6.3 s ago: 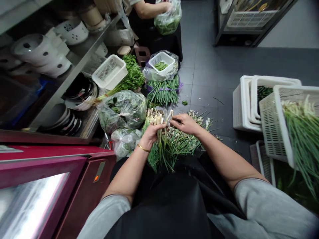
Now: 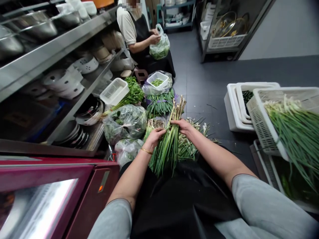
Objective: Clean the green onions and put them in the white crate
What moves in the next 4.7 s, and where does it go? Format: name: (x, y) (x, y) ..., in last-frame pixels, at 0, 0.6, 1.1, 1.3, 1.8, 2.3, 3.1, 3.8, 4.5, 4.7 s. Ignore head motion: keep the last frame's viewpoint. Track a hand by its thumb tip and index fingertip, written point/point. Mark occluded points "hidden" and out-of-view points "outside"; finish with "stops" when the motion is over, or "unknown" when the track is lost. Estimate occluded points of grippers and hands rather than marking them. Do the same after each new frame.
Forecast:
bunch of unpeeled green onions: (172, 136) (179, 125) (174, 129) (172, 130) (173, 130) (176, 130) (188, 133) (180, 127) (166, 134) (169, 130)
small bunch of green onions: hidden (161, 127) (163, 130) (163, 130) (163, 131) (163, 124) (176, 125) (142, 130) (142, 128) (144, 130)
left hand: (168, 130)/(166, 131) (162, 123)/(160, 123) (165, 125)/(162, 126) (165, 124)/(162, 126) (164, 125)/(162, 126) (149, 120)/(148, 121) (174, 122)/(174, 121) (146, 116)/(145, 120) (147, 113)/(146, 115) (149, 113)/(150, 115)
right hand: (168, 122)/(170, 121) (172, 116)/(174, 114) (166, 124)/(169, 124) (163, 127)/(167, 126) (164, 126)/(168, 126) (170, 130)/(173, 128) (183, 135)/(185, 132) (169, 124)/(172, 124) (156, 133)/(157, 132) (161, 123)/(163, 123)

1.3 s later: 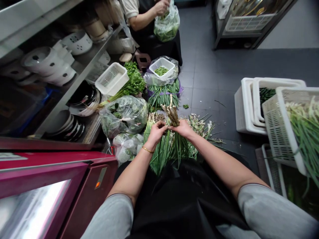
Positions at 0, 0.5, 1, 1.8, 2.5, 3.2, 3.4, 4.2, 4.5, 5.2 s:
bunch of unpeeled green onions: (177, 133) (179, 133) (183, 134) (196, 137) (188, 130) (171, 138) (175, 133) (181, 132) (185, 131) (202, 131)
small bunch of green onions: (166, 131) (167, 133) (168, 124) (183, 127) (142, 131) (143, 130) (145, 132) (161, 138) (151, 135) (161, 133)
left hand: (170, 125)/(165, 126) (169, 127)/(166, 127) (151, 120)/(151, 120) (182, 124)/(181, 122) (148, 115)/(146, 119) (149, 112)/(148, 114) (152, 112)/(153, 113) (172, 128)/(168, 129) (161, 125)/(157, 126) (168, 114)/(170, 118)
right hand: (168, 128)/(172, 126) (169, 128)/(173, 127) (176, 133)/(179, 130) (191, 139)/(193, 135) (175, 125)/(178, 125) (159, 137)/(160, 134) (165, 125)/(168, 123) (169, 126)/(173, 124) (174, 128)/(177, 125) (193, 133)/(195, 130)

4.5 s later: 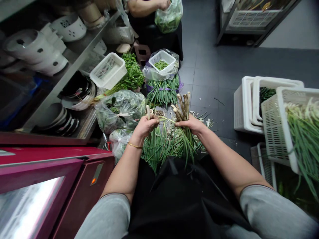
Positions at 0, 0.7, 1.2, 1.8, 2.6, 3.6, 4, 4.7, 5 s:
bunch of unpeeled green onions: (186, 128) (203, 128) (211, 129) (193, 130) (184, 128) (200, 124) (223, 119) (184, 127) (183, 127)
small bunch of green onions: (151, 131) (161, 129) (157, 129) (163, 126) (163, 137) (157, 133) (153, 132) (164, 137) (164, 135)
left hand: (161, 121)/(157, 123) (169, 110)/(171, 115) (169, 125)/(163, 126) (171, 111)/(173, 116) (178, 128)/(174, 127) (166, 128)/(165, 127) (159, 126)/(157, 126) (172, 125)/(172, 127) (173, 122)/(173, 123)
right hand: (174, 125)/(178, 122) (194, 131)/(196, 127) (203, 130)/(204, 127) (182, 127)/(180, 123) (176, 122)/(176, 117) (191, 116)/(190, 114) (223, 101)/(219, 102) (176, 116)/(176, 115) (171, 117)/(175, 118)

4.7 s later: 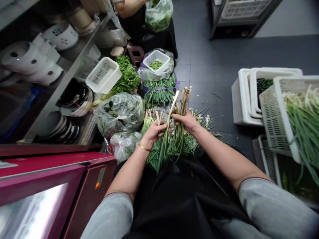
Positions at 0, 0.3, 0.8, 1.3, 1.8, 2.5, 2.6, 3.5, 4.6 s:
bunch of unpeeled green onions: (180, 126) (179, 126) (188, 121) (206, 116) (186, 124) (194, 119) (191, 120) (178, 126) (183, 125)
small bunch of green onions: (161, 137) (161, 136) (163, 138) (162, 138) (161, 136) (157, 134) (156, 133) (156, 136) (158, 137)
left hand: (168, 125)/(169, 127) (169, 122)/(169, 123) (170, 125)/(173, 126) (168, 127)/(168, 128) (172, 122)/(171, 126) (164, 120)/(162, 126) (159, 117)/(158, 126) (168, 122)/(165, 123) (169, 127)/(166, 125)
right hand: (171, 115)/(171, 114) (167, 117)/(171, 118) (181, 106)/(184, 108) (204, 93)/(206, 94) (175, 114)/(179, 116) (185, 107)/(187, 105) (185, 106)/(186, 107) (169, 113)/(174, 117) (172, 114)/(174, 114)

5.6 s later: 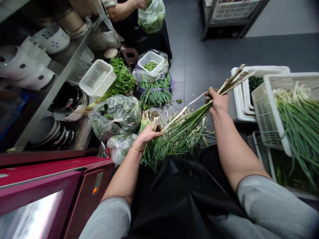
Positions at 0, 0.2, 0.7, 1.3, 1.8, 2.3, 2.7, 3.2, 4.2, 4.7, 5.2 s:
bunch of unpeeled green onions: (204, 110) (205, 115) (178, 125) (196, 106) (202, 113) (190, 118) (173, 126) (175, 122) (175, 125) (174, 125) (184, 119)
small bunch of green onions: (152, 141) (151, 139) (157, 140) (155, 137) (147, 136) (147, 136) (157, 141) (161, 142) (156, 135) (156, 134) (153, 136)
left hand: (163, 135)/(162, 132) (161, 132)/(159, 129) (168, 130)/(164, 131) (164, 130)/(166, 126) (153, 123)/(152, 125) (151, 119)/(156, 125) (168, 130)/(167, 136) (174, 130)/(170, 129) (166, 123)/(161, 124) (164, 124)/(163, 122) (163, 122)/(159, 123)
right hand: (209, 87)/(212, 91) (195, 99)/(199, 96) (164, 123)/(170, 125) (189, 104)/(188, 106) (192, 113)/(190, 107) (176, 111)/(176, 106) (161, 118)/(162, 117) (169, 105)/(171, 110) (163, 119)/(163, 120) (162, 122)/(162, 121) (174, 107)/(179, 113)

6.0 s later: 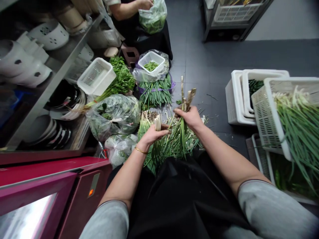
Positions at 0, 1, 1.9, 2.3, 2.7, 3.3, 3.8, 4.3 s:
bunch of unpeeled green onions: (183, 121) (179, 124) (185, 123) (207, 114) (176, 124) (185, 123) (201, 115) (189, 118)
small bunch of green onions: (157, 139) (155, 135) (152, 137) (146, 137) (154, 138) stops
left hand: (170, 132)/(170, 129) (166, 123)/(165, 124) (162, 128)/(161, 125) (153, 128)/(155, 126) (165, 128)/(166, 126) (164, 128)/(165, 128) (164, 132)/(164, 132) (166, 134)/(166, 132)
right hand: (172, 110)/(175, 112) (170, 110)/(169, 112) (176, 110)/(180, 111) (203, 94)/(205, 99) (166, 120)/(169, 120) (178, 112)/(178, 114) (212, 89)/(201, 96) (173, 112)/(176, 115)

